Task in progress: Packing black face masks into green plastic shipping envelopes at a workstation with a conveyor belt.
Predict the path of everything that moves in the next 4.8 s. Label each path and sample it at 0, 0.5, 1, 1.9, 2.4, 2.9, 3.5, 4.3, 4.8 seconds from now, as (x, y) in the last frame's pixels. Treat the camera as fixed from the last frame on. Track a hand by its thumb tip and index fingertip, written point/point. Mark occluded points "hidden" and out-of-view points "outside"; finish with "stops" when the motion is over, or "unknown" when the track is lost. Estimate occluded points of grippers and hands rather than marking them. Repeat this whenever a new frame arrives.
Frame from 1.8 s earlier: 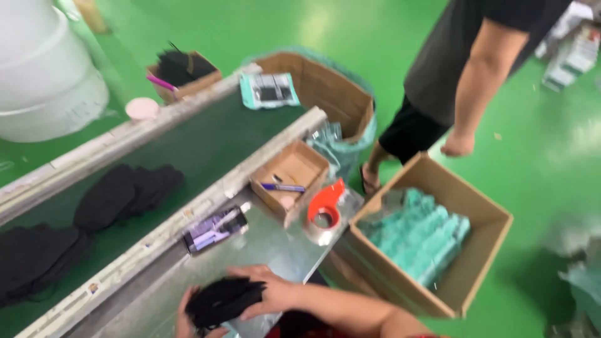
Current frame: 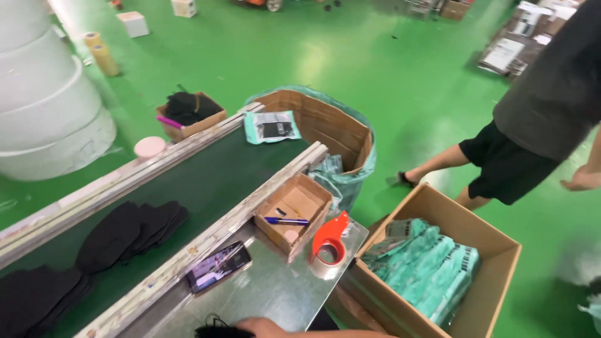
stack of black masks: hidden hidden (219, 335) (221, 313) (204, 324) hidden hidden hidden hidden
stack of black masks: (130, 233) (130, 233) (130, 233) (130, 233) (130, 233) (130, 233) (130, 233) (130, 233) (200, 163)
green plastic envelope: hidden hidden outside outside outside outside outside (253, 230) hidden

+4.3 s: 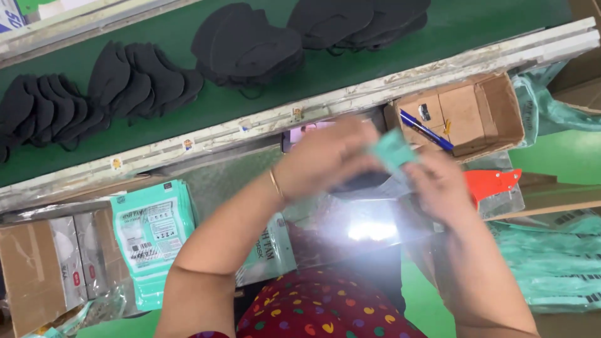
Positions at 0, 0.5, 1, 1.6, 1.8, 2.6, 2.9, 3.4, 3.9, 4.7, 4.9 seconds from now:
stack of black masks: (362, 21) (347, 35) (317, 208) (293, 237) (311, 226) (312, 202) (290, 210) hidden hidden hidden hidden
green plastic envelope: hidden hidden hidden (135, 244) (137, 249) (213, 239) (220, 266) (233, 252) (250, 266) (313, 201) (460, 70)
left hand: (370, 152)/(367, 132) (365, 52)/(367, 41) (301, 254)/(282, 200) (253, 245)/(252, 224) (165, 216)/(160, 205) (244, 256)/(249, 250) (229, 236)/(218, 223) (236, 223)/(238, 224) (261, 244)/(253, 241) (269, 179)/(263, 161) (301, 89)/(282, 55)
right hand: (413, 167)/(411, 162) (395, 177)/(397, 156) (310, 240)/(322, 187) (283, 249)/(276, 219) (288, 241)/(281, 210) (279, 229)/(279, 220) (278, 241)/(275, 228) (276, 259)/(269, 247) (279, 237)/(276, 229) (357, 188)/(358, 185) (413, 168)/(397, 157)

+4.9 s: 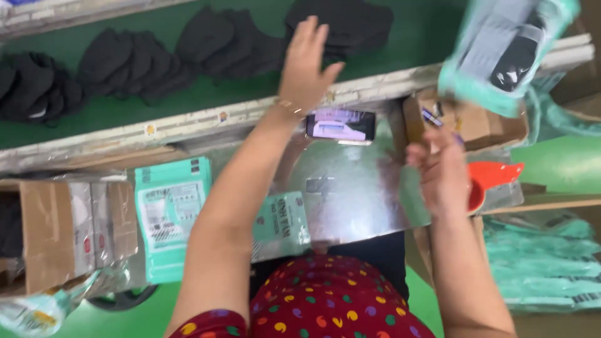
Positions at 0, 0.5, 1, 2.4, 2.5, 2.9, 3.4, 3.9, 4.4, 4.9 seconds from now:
stack of black masks: (340, 25) (420, 94) (313, 191) (317, 202) (307, 198) (316, 191) (299, 201) hidden hidden hidden
stack of black masks: (230, 44) (230, 44) (230, 44) (230, 44) (230, 44) (230, 44) (230, 44) (230, 44) (230, 44) (261, 39)
green plastic envelope: hidden hidden (155, 221) (170, 222) (159, 219) (223, 206) (236, 238) (251, 241) (270, 236) (429, 62)
left hand: (338, 63)/(324, 26) (378, 103)/(399, 76) (306, 214)/(288, 161) (181, 187)/(169, 184) (177, 185)/(166, 182) (259, 233)/(267, 226) (247, 200)/(244, 198) (279, 215)/(274, 207) (280, 212)/(276, 204) (295, 70)/(265, 25)
right hand: (444, 146)/(427, 137) (418, 168)/(438, 144) (310, 208)/(332, 162) (301, 207)/(296, 194) (305, 206)/(300, 193) (300, 205)/(301, 190) (305, 220)/(299, 208) (294, 227)/(295, 210) (310, 215)/(314, 211) (367, 187)/(363, 173)

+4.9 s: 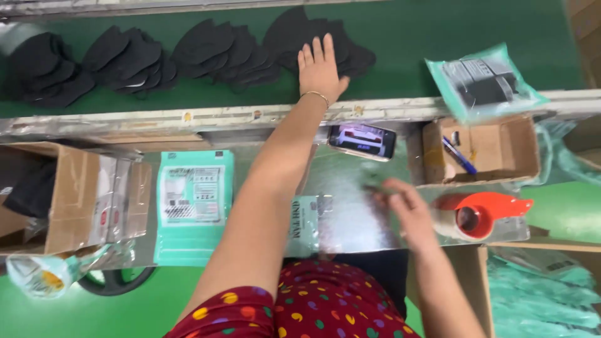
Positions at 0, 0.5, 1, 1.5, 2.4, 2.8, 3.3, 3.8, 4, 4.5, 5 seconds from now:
stack of black masks: (319, 44) (340, 189) (332, 209) (318, 203) (353, 183) (328, 193) hidden hidden hidden hidden hidden
stack of black masks: (225, 54) (225, 54) (225, 54) (225, 54) (225, 54) (225, 54) (225, 54) (225, 54) (225, 54) (225, 54) (319, 45)
green plastic envelope: hidden hidden (195, 195) (195, 195) (275, 175) (285, 213) (281, 206) (297, 218) (295, 221) (344, 167) (447, 45)
left hand: (344, 78)/(327, 32) (327, 205)/(331, 166) (314, 207)/(315, 166) (303, 209)/(309, 181) (288, 207)/(294, 203) (291, 183)/(289, 175) (300, 174)/(295, 174) (314, 202)/(310, 197) (314, 204)/(311, 197) (307, 145)/(303, 127) (327, 68)/(325, 44)
right hand: (397, 196)/(394, 183) (344, 212)/(354, 174) (334, 211)/(341, 182) (321, 208)/(322, 179) (336, 198)/(336, 188) (328, 209)/(325, 194) (314, 229)/(313, 214) (322, 206)/(321, 195) (321, 204)/(319, 199) (392, 175)/(388, 176) (370, 202)/(371, 191)

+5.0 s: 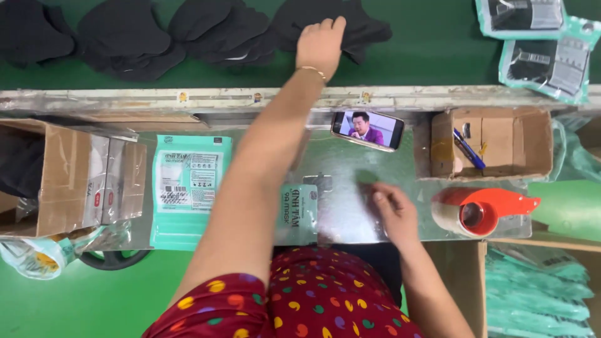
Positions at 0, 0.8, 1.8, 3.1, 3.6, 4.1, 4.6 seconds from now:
stack of black masks: (333, 26) (333, 183) (325, 206) (340, 184) hidden hidden hidden
green plastic envelope: hidden (189, 188) (189, 188) (268, 206) (289, 210) (294, 219) (306, 210)
left hand: (338, 53)/(337, 25) (316, 193)/(306, 158) (306, 214)/(315, 183) (303, 197)/(305, 182) (315, 188)/(316, 184) (319, 204)/(315, 200) (316, 177)/(313, 162)
right hand: (376, 197)/(378, 186) (335, 236)/(353, 175) (333, 195)/(331, 184) (324, 205)/(322, 191) (313, 217)/(312, 210) (322, 203)/(322, 197) (354, 193)/(355, 192)

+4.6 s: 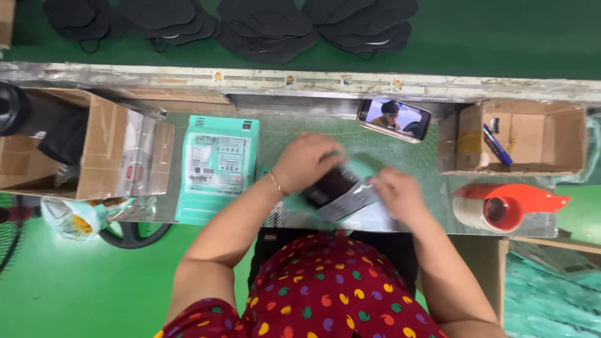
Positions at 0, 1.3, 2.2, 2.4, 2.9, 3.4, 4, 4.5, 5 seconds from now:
stack of black masks: (362, 24) (351, 189) (358, 187) (358, 171) (370, 177) (343, 186) hidden hidden hidden
green plastic envelope: (336, 190) (542, 21) (542, 21) (542, 21) (542, 21) hidden hidden hidden hidden
green plastic envelope: (218, 164) (218, 164) (240, 147) (290, 165) (300, 181) (308, 200) (327, 208) (325, 208) (469, 97)
left hand: (344, 160)/(341, 144) (341, 188)/(347, 149) (262, 149)/(265, 145) (309, 186)/(317, 180) (325, 179)/(328, 162) (325, 168)/(327, 172) (346, 196)/(339, 190) (342, 196)/(337, 188) (346, 83)/(345, 55)
right hand: (378, 181)/(378, 180) (349, 199)/(364, 167) (347, 200)/(349, 174) (346, 192)/(347, 173) (346, 194)/(345, 181) (337, 202)/(333, 195) (352, 202)/(353, 187) (349, 198)/(348, 189) (450, 156)/(441, 149)

